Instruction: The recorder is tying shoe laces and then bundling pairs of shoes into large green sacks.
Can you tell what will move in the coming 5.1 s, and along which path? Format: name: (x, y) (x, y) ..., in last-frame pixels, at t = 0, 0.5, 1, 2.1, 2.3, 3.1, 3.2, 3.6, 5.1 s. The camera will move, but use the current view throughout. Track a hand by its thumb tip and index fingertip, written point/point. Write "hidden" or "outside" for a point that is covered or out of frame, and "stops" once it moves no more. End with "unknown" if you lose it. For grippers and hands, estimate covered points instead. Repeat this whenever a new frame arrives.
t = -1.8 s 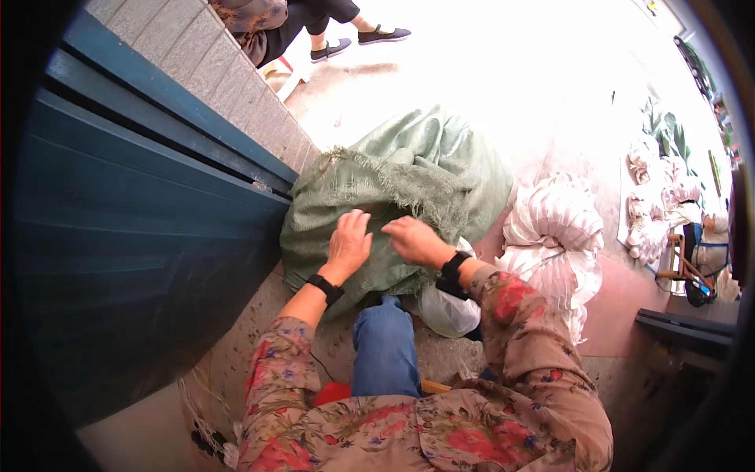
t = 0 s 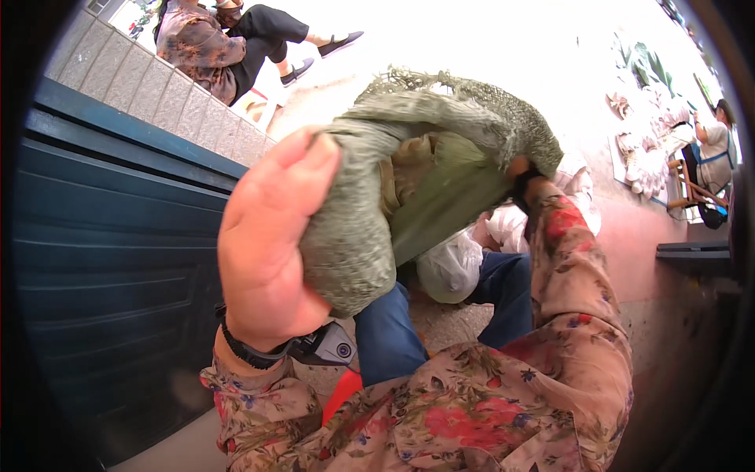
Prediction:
green woven sack: (413, 171) (488, 182) (452, 173) (432, 198) (463, 233) (471, 236) (460, 233) (465, 236) (445, 277)
bundle of pale pink shoe uppers: hidden hidden hidden (549, 118) (539, 139) (559, 160) (558, 165) (563, 171) (531, 212)
left hand: (314, 151)/(353, 120) (358, 153)/(423, 113) (356, 265)/(405, 180) (309, 227)/(307, 212) (469, 217)/(466, 170) (442, 166)/(423, 151) (434, 170)/(420, 165) (450, 255)/(451, 236) (245, 232)/(235, 213)
right hand: (488, 177)/(489, 167) (392, 179)/(395, 181) (493, 233)/(489, 233) (668, 136)/(649, 115) (657, 158)/(641, 140) (693, 212)/(682, 188) (696, 217)/(685, 193) (703, 226)/(690, 199) (559, 257)/(563, 249)

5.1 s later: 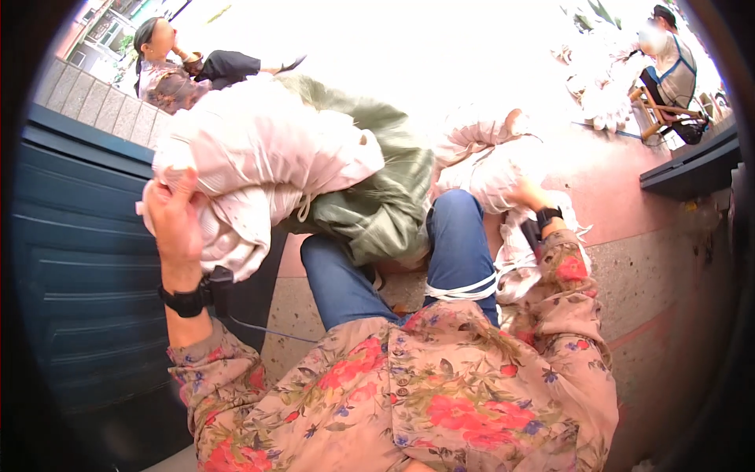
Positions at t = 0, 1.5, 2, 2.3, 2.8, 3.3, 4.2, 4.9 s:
green woven sack: (372, 183) (372, 183) (372, 183) (372, 183) (372, 183) (372, 183) (372, 183) (286, 175)
bundle of pale pink shoe uppers: (481, 165) hidden hidden hidden (493, 194) stops
bundle of pale pink shoe uppers: (254, 159) (128, 346) (201, 276) (356, 127) (612, 87) (641, 134) (530, 156) (500, 141)
left hand: (192, 170)/(189, 163) (57, 262)/(59, 219) (54, 100)/(78, 68) unknown
right hand: (506, 192)/(510, 184) (143, 231)/(167, 213) (185, 90)/(234, 102) unknown

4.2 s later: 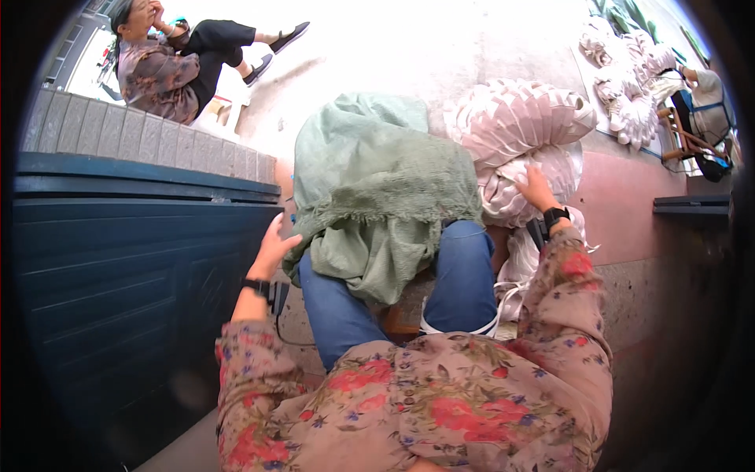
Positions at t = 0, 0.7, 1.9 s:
green woven sack: (377, 195) (358, 200) (302, 190)
bundle of pale pink shoe uppers: (531, 175) (510, 172) hidden
left hand: (297, 240)/(281, 214) (267, 168)/(277, 160) (336, 247)/(261, 197)
right hand: (512, 182)/(522, 162) (355, 186)/(337, 140) (257, 110)/(257, 111)

